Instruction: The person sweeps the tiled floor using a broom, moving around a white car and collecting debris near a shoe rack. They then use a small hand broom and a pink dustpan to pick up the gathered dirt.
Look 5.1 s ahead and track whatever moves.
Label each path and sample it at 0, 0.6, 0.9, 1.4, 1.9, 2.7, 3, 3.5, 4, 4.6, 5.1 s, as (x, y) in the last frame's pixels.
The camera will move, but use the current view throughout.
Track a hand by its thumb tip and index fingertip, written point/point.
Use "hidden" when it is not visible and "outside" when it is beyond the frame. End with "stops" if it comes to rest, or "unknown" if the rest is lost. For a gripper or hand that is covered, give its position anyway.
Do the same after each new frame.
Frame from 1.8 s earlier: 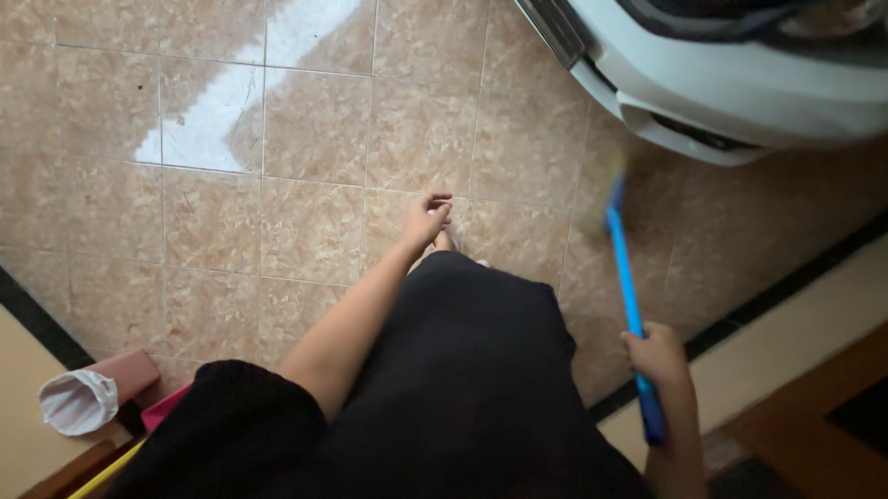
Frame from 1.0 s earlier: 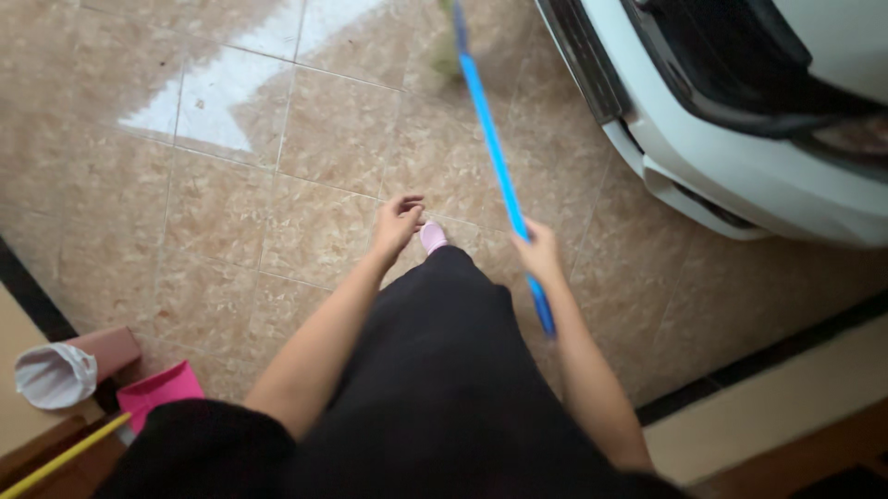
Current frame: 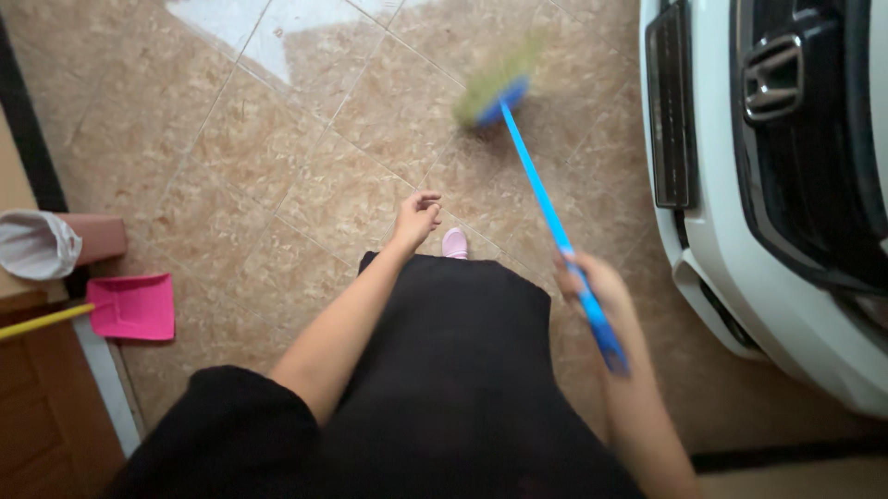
blue-handled broom: (536, 184) (456, 103) (436, 90) (472, 169) (426, 27) outside (501, 77) outside outside outside outside
left hand: (438, 206)/(439, 196) (408, 206)/(408, 195) (386, 202)/(383, 193) (426, 152)/(423, 144) (387, 162)/(385, 155) (318, 21)/(321, 16) (333, 19)/(337, 11) outside outside outside outside
right hand: (568, 255)/(563, 265) (484, 145)/(486, 148) (517, 156)/(516, 164) (525, 132)/(519, 146) (546, 80)/(538, 73) (485, 109)/(491, 107) (498, 125)/(507, 147) outside outside outside outside

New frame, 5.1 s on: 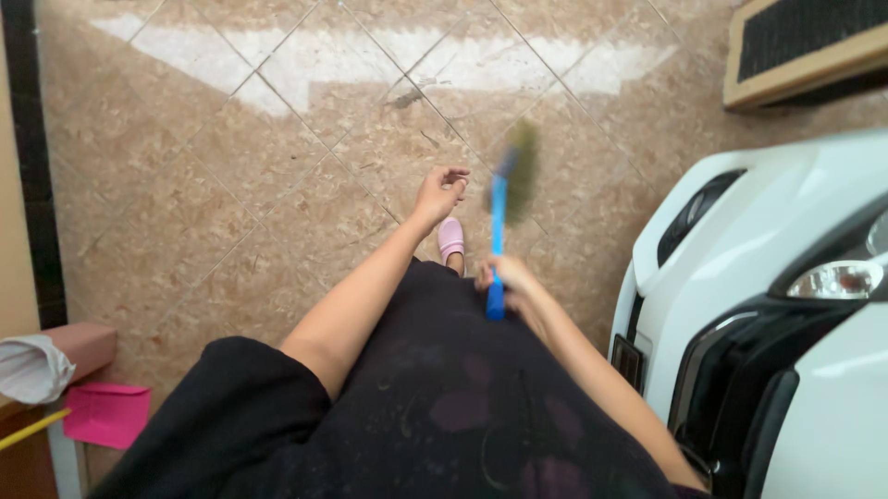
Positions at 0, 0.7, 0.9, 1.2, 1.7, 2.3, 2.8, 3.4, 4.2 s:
blue-handled broom: (498, 218) (701, 135) (578, 132) (526, 77) (764, 29) outside (461, 35) (418, 24) (352, 104)
left hand: (462, 182)/(466, 173) (444, 163)/(443, 153) (473, 143)/(470, 133) (501, 129)/(499, 119) (492, 92)/(490, 82) (430, 113)/(426, 105) (402, 149)/(395, 145) (457, 144)/(445, 144) (451, 187)/(441, 191)
right hand: (486, 264)/(490, 267) (637, 171)/(639, 171) (569, 184)/(575, 181) (589, 121)/(608, 120) (716, 81)/(728, 79) (492, 22)/(506, 17) (480, 15)/(486, 23) outside (420, 97)/(426, 91)

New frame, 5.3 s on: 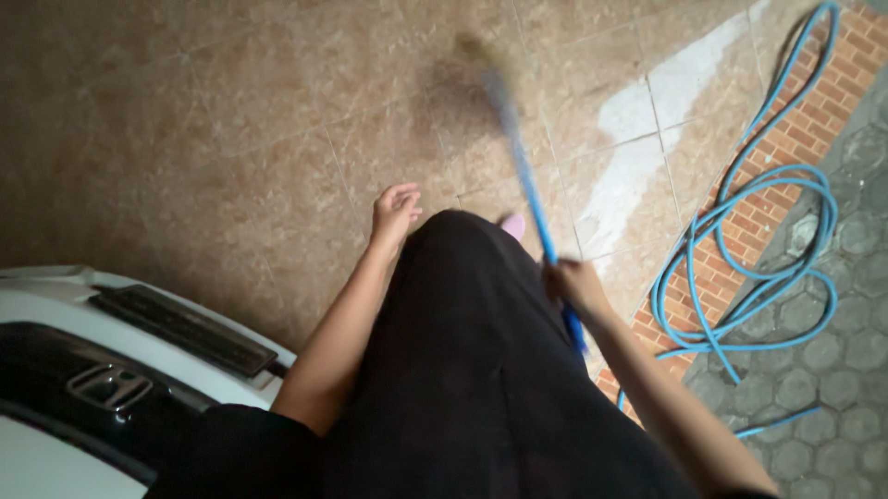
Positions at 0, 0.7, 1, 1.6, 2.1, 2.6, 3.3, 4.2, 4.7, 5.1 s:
blue-handled broom: (527, 184) (571, 103) (491, 115) (566, 59) outside outside outside outside outside outside
left hand: (413, 195)/(415, 186) (428, 132)/(428, 123) (445, 100)/(443, 91) (447, 37)/(449, 29) outside outside outside outside outside outside
right hand: (552, 266)/(547, 281) (585, 156)/(582, 166) (555, 171)/(553, 179) (624, 109)/(617, 109) (492, 30)/(480, 37) (579, 18)/(571, 20) outside outside (631, 6)/(617, 0) (581, 39)/(574, 51)

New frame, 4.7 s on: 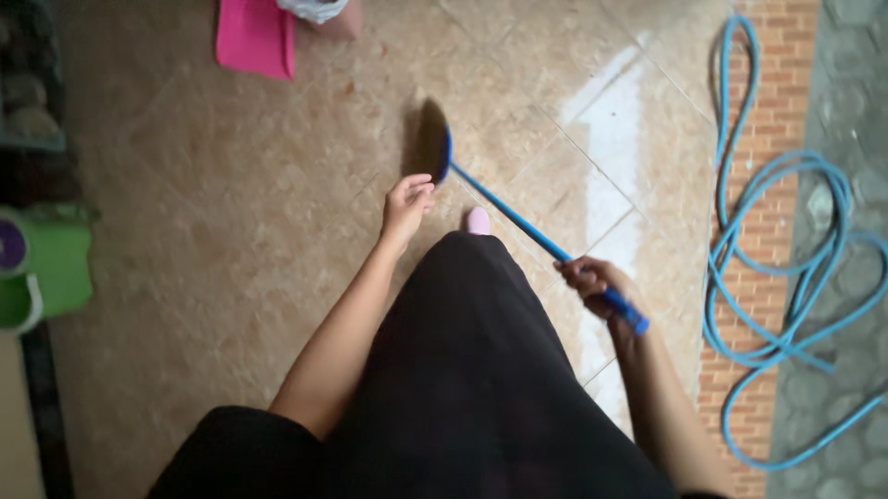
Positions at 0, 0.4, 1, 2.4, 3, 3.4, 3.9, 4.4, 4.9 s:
blue-handled broom: (516, 219) (556, 225) (576, 385) (761, 311) (746, 272) (797, 145) (712, 240) (878, 63) (702, 180)
left hand: (428, 189)/(429, 178) (434, 231)/(438, 220) (466, 245)/(469, 235) (606, 262)/(608, 251) (624, 201)/(632, 191) (622, 161)/(622, 150) (643, 173)/(636, 162) (671, 185)/(662, 173) (655, 132)/(648, 121)
right hand: (574, 264)/(560, 264) (547, 307)/(545, 312) (578, 377)/(576, 381) (751, 381)/(759, 401) (751, 288)/(758, 296) (759, 205)/(771, 222) (783, 254)/(770, 260) (858, 154)/(858, 165) (771, 192)/(759, 200)

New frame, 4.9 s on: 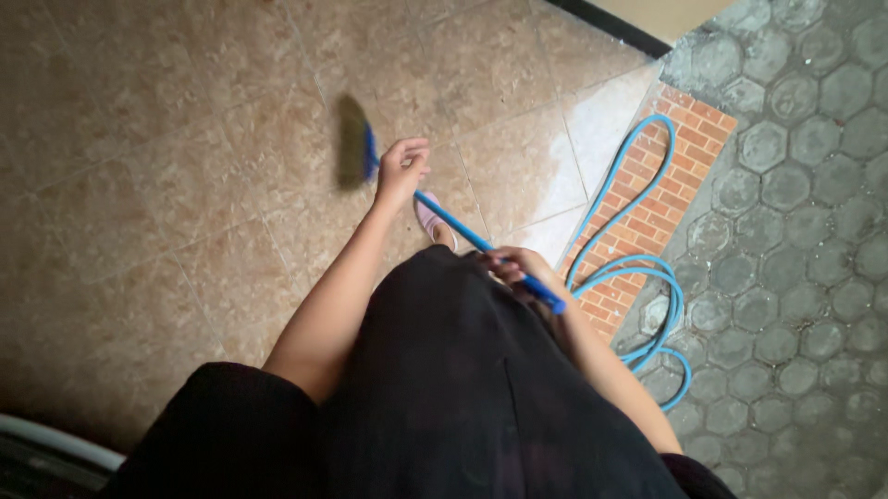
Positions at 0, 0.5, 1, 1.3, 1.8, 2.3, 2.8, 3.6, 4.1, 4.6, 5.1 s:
blue-handled broom: (447, 218) (526, 125) (305, 134) outside (455, 8) (547, 125) (589, 152) (687, 172) (553, 48) outside outside
left hand: (423, 153)/(424, 141) (385, 121)/(385, 109) (326, 145)/(322, 139) (334, 134)/(329, 125) (373, 80)/(372, 69) (403, 115)/(404, 104) (470, 115)/(472, 102) (560, 118)/(561, 105) (426, 85)/(423, 77) (293, 1)/outside outside
right hand: (496, 255)/(485, 258) (540, 207)/(540, 221) (374, 153)/(373, 158) (424, 26)/(428, 34) (504, 60)/(491, 59) (555, 202)/(545, 205) (642, 205)/(627, 198) (684, 229)/(680, 240) (584, 116)/(574, 122) outside outside

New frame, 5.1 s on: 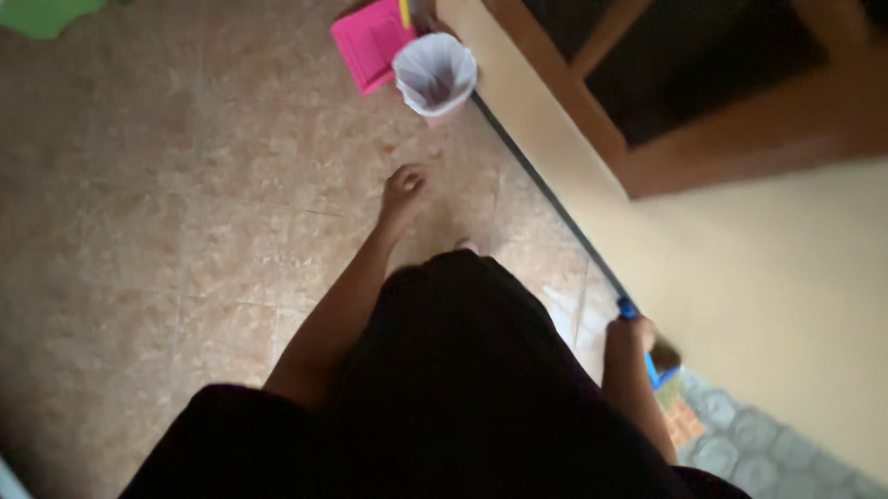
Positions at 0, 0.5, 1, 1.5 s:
blue-handled broom: (648, 356) (495, 151) (423, 64) (433, 89)
pink dustpan with yellow handle: (375, 43) (375, 43) (380, 54) (373, 70)
left hand: (425, 182)/(425, 172) (420, 63)/(420, 50) outside outside
right hand: (623, 305)/(615, 303) (493, 136)/(481, 134) (420, 42)/(411, 44) (430, 60)/(420, 64)

